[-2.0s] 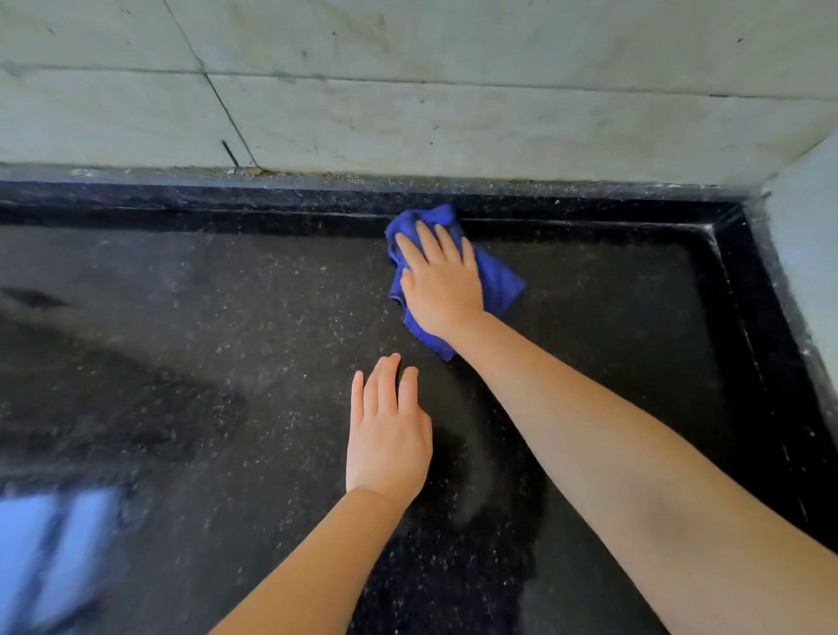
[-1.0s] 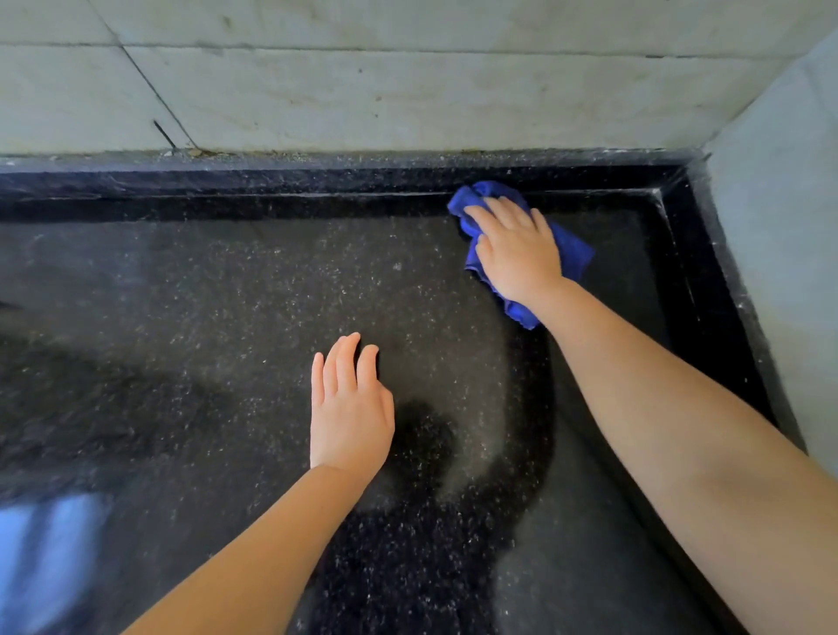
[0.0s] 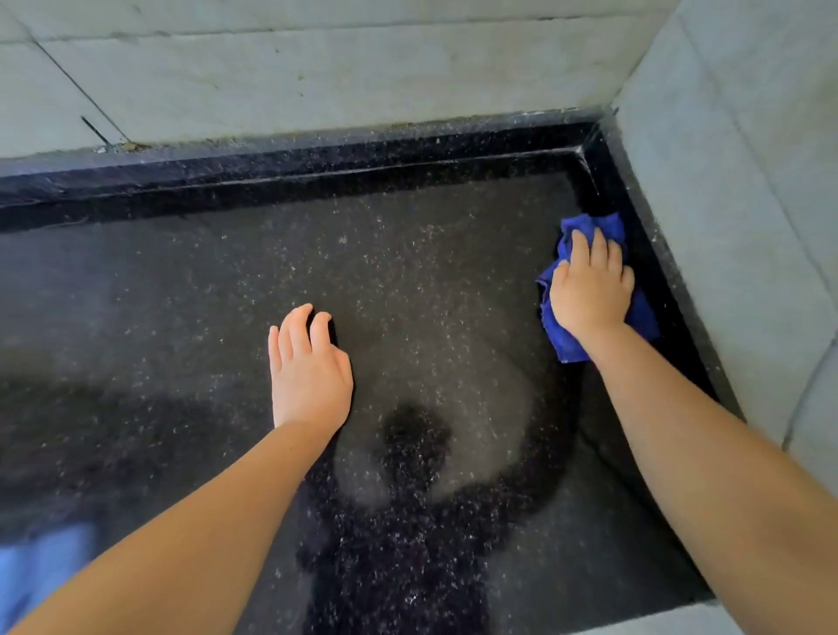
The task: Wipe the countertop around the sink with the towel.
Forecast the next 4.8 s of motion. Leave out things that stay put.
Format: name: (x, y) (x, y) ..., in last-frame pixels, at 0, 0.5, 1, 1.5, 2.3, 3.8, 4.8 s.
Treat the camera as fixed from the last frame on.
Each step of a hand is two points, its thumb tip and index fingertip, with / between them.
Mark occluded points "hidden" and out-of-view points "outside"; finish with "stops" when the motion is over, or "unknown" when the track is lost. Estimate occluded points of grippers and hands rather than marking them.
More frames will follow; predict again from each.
blue towel: (596, 288) (487, 549) (402, 457) (524, 311) (316, 293) outside outside
left hand: (325, 348)/(318, 322) (324, 358)/(316, 325) (220, 560)/(205, 522) (244, 463)/(235, 423) (125, 449)/(128, 419) outside outside
right hand: (565, 268)/(578, 240) (437, 561)/(421, 506) (345, 490)/(334, 437) (473, 300)/(483, 267) (254, 301)/(258, 264) outside outside

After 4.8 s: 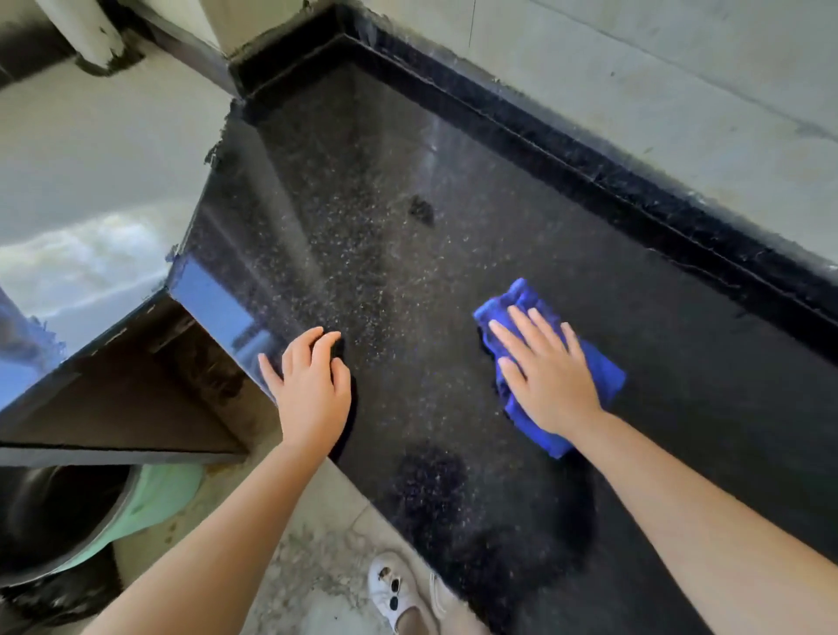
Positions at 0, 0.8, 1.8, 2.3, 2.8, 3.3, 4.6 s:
blue towel: (547, 368) (487, 303) (349, 231) (418, 145) (322, 152) (269, 250) (272, 360)
left hand: (329, 360)/(330, 337) (264, 329)/(249, 305) (199, 254)/(198, 226) (204, 241)/(202, 220) (211, 242)/(197, 220) (202, 244)/(184, 213) (9, 365)/(45, 347)
right hand: (507, 363)/(500, 333) (444, 303)/(444, 277) (309, 216)/(321, 194) (385, 133)/(397, 113) (290, 160)/(282, 146) (228, 273)/(207, 259) (253, 318)/(252, 303)

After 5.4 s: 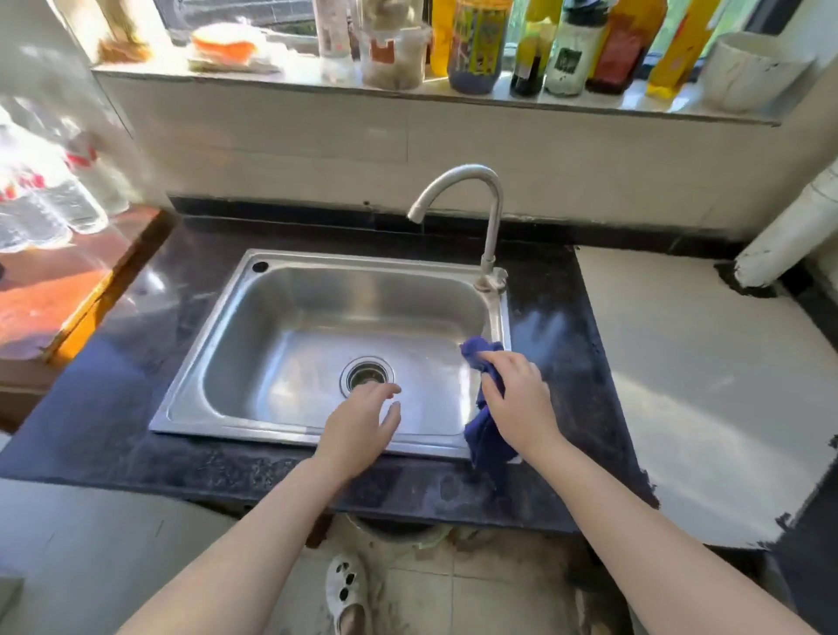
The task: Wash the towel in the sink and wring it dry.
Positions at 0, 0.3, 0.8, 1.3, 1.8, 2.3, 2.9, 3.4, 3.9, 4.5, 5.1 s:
blue towel: (488, 408) (418, 354) (407, 351) (411, 343) (408, 336) (389, 338) (388, 326) (395, 339) (405, 352) (412, 351) (418, 326)
left hand: (402, 401)/(398, 390) (416, 349)/(420, 347) (400, 352)/(403, 348) (401, 342)/(407, 340) (400, 333)/(405, 331) (384, 318)/(399, 321) (389, 312)/(389, 311) (400, 316)/(412, 326) (399, 323)/(404, 327) (380, 325)/(374, 334) (410, 325)/(398, 330)
right hand: (489, 373)/(478, 354) (428, 326)/(427, 310) (493, 279)/(501, 269) (500, 280)/(495, 278) (489, 292)/(489, 279) (398, 333)/(398, 341) (380, 341)/(388, 313) (389, 310)/(385, 313) (412, 321)/(413, 330) (432, 324)/(425, 319) (430, 319)/(437, 320)

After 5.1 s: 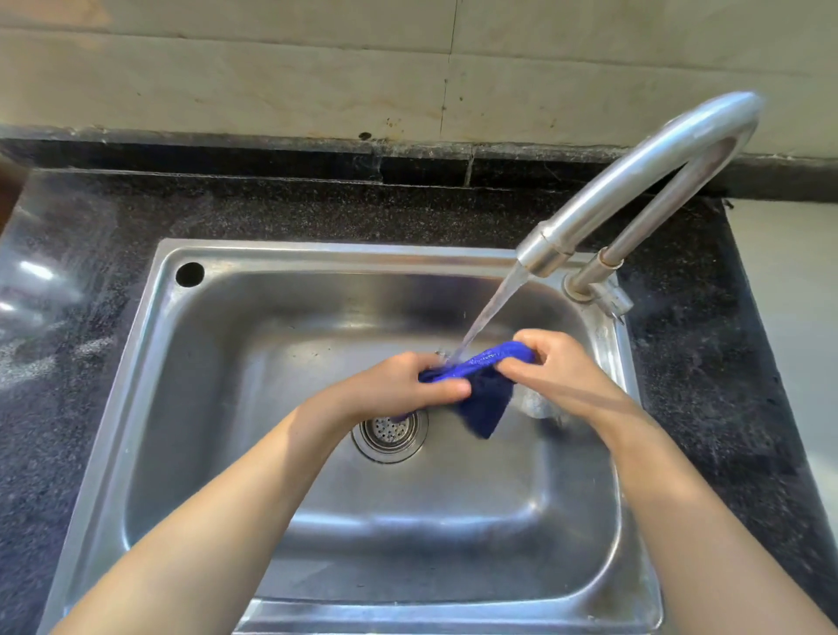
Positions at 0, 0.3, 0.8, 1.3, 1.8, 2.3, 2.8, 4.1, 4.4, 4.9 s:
blue towel: (481, 382) (458, 395) (437, 413) (433, 395) (428, 381) (419, 397) (445, 403) (453, 404) (457, 419) (447, 416)
left hand: (466, 382)/(448, 395) (424, 358)/(420, 379) (449, 366)/(438, 383) (437, 351)/(444, 377) (407, 313)/(417, 337) (415, 370)/(424, 373) (437, 358)/(453, 375) (446, 354)/(468, 373) (456, 359)/(468, 375) (437, 362)/(447, 371)
right hand: (496, 363)/(512, 371) (469, 386)/(481, 393) (422, 362)/(429, 398) (421, 363)/(438, 399) (442, 388)/(443, 408) (394, 388)/(413, 408) (443, 355)/(457, 387) (429, 353)/(439, 372) (445, 331)/(446, 363) (437, 363)/(440, 377)

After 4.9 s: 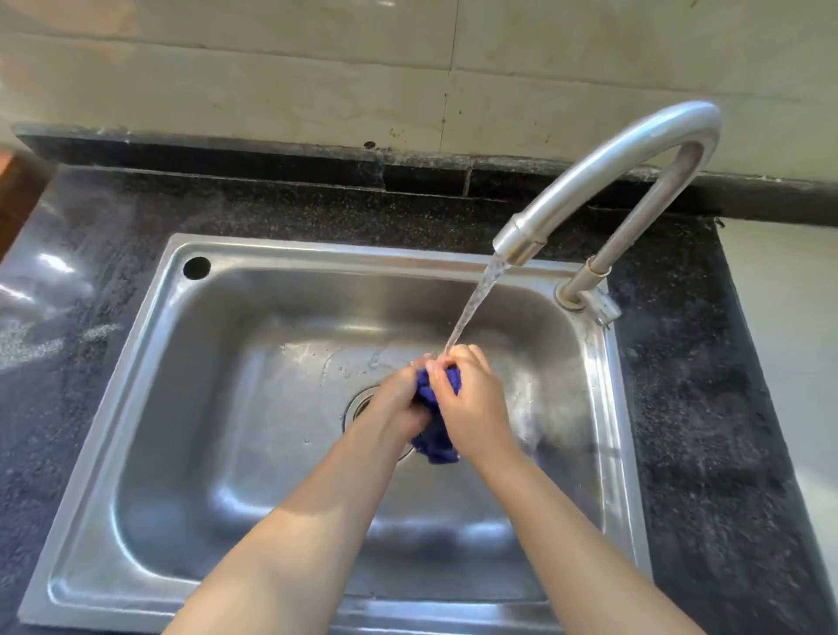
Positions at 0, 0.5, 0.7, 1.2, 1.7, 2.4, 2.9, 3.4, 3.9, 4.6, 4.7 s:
blue towel: (437, 416) (447, 411) (443, 412) (437, 396) (421, 401) (441, 407) (447, 408) (465, 378) (434, 420) (443, 411) (451, 403)
left hand: (431, 365)/(439, 373) (444, 357)/(463, 372) (423, 341)/(445, 358) (421, 356)/(446, 388) (421, 357)/(444, 384) (445, 363)/(464, 378) (449, 360)/(453, 382) (429, 366)/(449, 388) (461, 356)/(439, 375) (456, 356)/(465, 382) (447, 367)/(444, 382)
right hand: (429, 363)/(431, 377) (464, 336)/(453, 360) (427, 368)/(435, 359) (438, 349)/(435, 343) (435, 347)/(439, 368) (425, 365)/(425, 374) (458, 356)/(466, 355) (477, 321)/(474, 334) (412, 358)/(411, 383) (447, 328)/(442, 364) (454, 332)/(458, 365)

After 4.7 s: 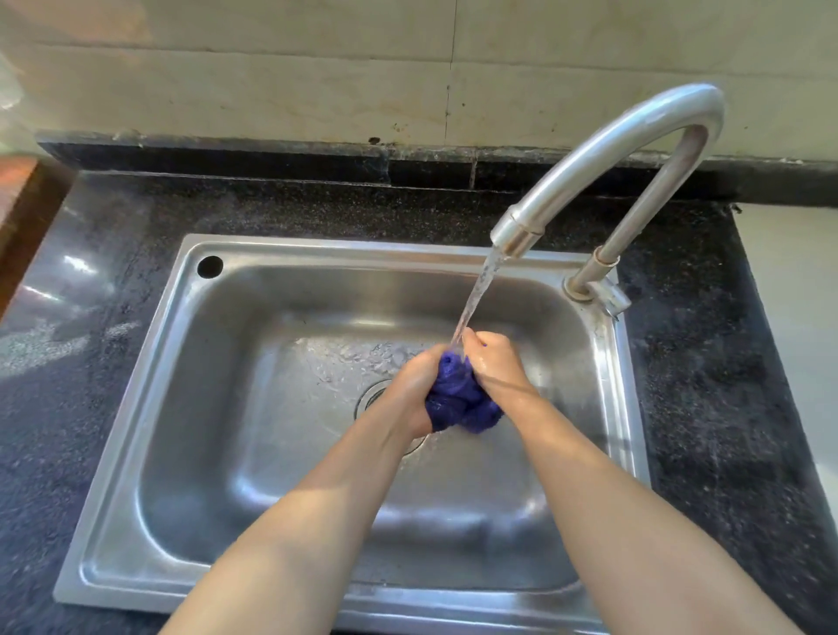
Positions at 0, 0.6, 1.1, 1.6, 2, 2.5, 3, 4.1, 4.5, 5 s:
blue towel: (460, 395) (452, 378) (432, 371) (458, 382) (451, 381) (433, 369) (446, 385) (460, 405) (468, 403) (437, 366)
left hand: (455, 360)/(452, 374) (404, 342)/(439, 372) unknown
right hand: (463, 325)/(467, 358) (442, 369)/(441, 332) (406, 369)/(434, 391) (480, 358)/(484, 374) (474, 343)/(465, 358) (455, 383)/(444, 362) (437, 343)/(455, 373) (461, 333)/(461, 365) (428, 358)/(446, 380) (462, 375)/(460, 359)

